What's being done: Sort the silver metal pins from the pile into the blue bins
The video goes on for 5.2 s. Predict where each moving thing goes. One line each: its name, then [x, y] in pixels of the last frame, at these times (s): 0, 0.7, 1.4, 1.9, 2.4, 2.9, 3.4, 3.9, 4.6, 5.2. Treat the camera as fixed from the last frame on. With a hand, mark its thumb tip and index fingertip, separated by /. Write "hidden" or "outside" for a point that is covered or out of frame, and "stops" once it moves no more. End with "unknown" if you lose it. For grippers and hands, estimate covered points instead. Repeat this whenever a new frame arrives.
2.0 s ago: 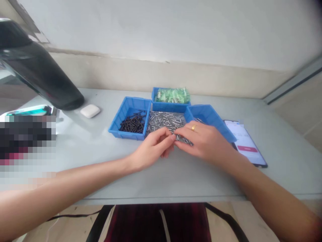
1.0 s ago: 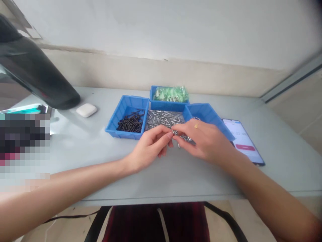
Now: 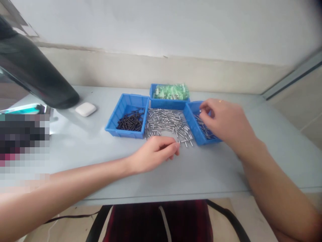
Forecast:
left hand: [180, 145]/[177, 158] [182, 151]/[178, 163] [182, 155]/[175, 167] [182, 156]/[174, 168] [182, 157]/[174, 168] [182, 158]/[174, 169] [182, 149]/[181, 151] [179, 144]/[176, 156] [175, 134]/[175, 140] [179, 138]/[174, 142]
right hand: [205, 112]/[201, 112] [200, 114]/[196, 116] [183, 146]/[183, 148] [187, 144]/[182, 149] [187, 144]/[180, 146] [185, 137]/[172, 133] [185, 136]/[175, 130] [181, 140]/[173, 137] [181, 138]/[181, 140] [184, 138]/[176, 135]

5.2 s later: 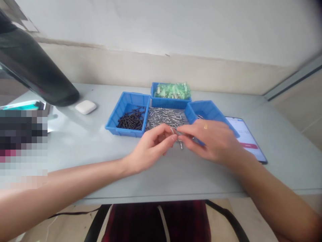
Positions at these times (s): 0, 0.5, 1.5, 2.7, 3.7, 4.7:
right hand: [184, 138]/[176, 135] [186, 138]/[176, 137] [181, 142]/[182, 140] [185, 135]/[185, 139] [180, 142]/[171, 132] [179, 143]/[183, 141]

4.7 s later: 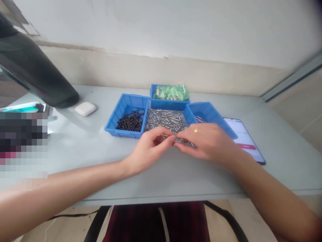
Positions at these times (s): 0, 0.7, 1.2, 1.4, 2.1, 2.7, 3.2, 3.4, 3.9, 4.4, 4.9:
silver metal pin: [171, 136] [172, 140] [176, 135] [177, 136] [179, 134] [178, 137] [185, 121] hidden hidden hidden hidden
left hand: [176, 136]/[174, 142] [177, 142]/[173, 149] [177, 141]/[174, 148] [175, 136]/[172, 143] [171, 129]/[173, 140] [170, 128]/[171, 142] [176, 135]/[176, 149] [179, 139]/[176, 155] [179, 140]/[177, 157] [180, 142]/[177, 158] [180, 145]/[177, 159]
right hand: [179, 142]/[182, 141] [178, 148]/[173, 139] [184, 136]/[178, 135] [184, 137]/[181, 137] [185, 134]/[185, 137] [184, 139]/[177, 138] [190, 127]/[185, 127] [196, 115]/[194, 116] [192, 117]/[197, 120] [187, 128]/[182, 124] [176, 142]/[175, 141]

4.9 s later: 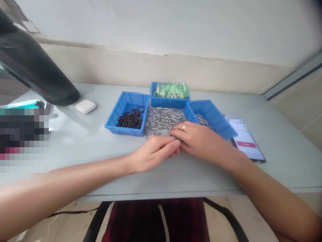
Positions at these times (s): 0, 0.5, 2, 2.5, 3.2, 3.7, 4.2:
silver metal pin: hidden hidden hidden hidden hidden [176, 133] [183, 134]
left hand: [178, 144]/[175, 158] [179, 145]/[176, 159] [180, 146]/[175, 160] [180, 147]/[176, 160] [180, 147]/[175, 160] [180, 145]/[174, 156] [179, 141]/[177, 151]
right hand: [176, 141]/[175, 140] [178, 140]/[176, 143] [180, 140]/[180, 144] [180, 141]/[179, 145] [180, 142]/[180, 145] [183, 136]/[175, 134] [190, 133]/[181, 137]

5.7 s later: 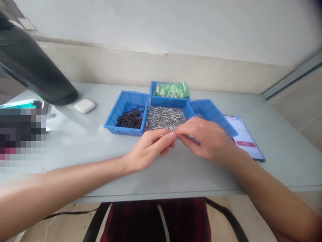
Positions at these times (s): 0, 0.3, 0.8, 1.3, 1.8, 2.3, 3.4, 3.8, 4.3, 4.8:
silver metal pin: [173, 132] [170, 136] [169, 138] [171, 130] [173, 131] [173, 133] [175, 136] [175, 131] [172, 131] [175, 137]
left hand: [176, 134]/[171, 151] [170, 126]/[170, 152] [169, 125]/[170, 151] [175, 131]/[173, 142] [175, 131]/[175, 136] [175, 131]/[174, 138] [179, 135]/[177, 141] [177, 133]/[175, 139] [176, 132]/[175, 137] [178, 134]/[174, 143]
right hand: [181, 136]/[174, 138] [184, 138]/[174, 141] [183, 138]/[174, 142] [183, 135]/[175, 134] [181, 139]/[175, 136] [181, 140]/[169, 130] [179, 140]/[169, 129] [180, 137]/[178, 132] [183, 136]/[182, 140] [183, 140]/[173, 137]

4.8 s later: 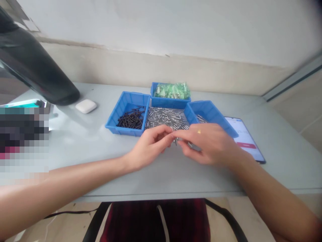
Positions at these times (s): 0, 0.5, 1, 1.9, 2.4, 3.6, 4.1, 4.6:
left hand: [178, 134]/[174, 142] [179, 136]/[176, 142] [179, 138]/[175, 145] [179, 138]/[176, 147] [180, 139]/[176, 146] [180, 140]/[176, 148] stops
right hand: [183, 140]/[173, 137] [187, 134]/[178, 132] [185, 136]/[176, 134] [185, 136]/[178, 137] stops

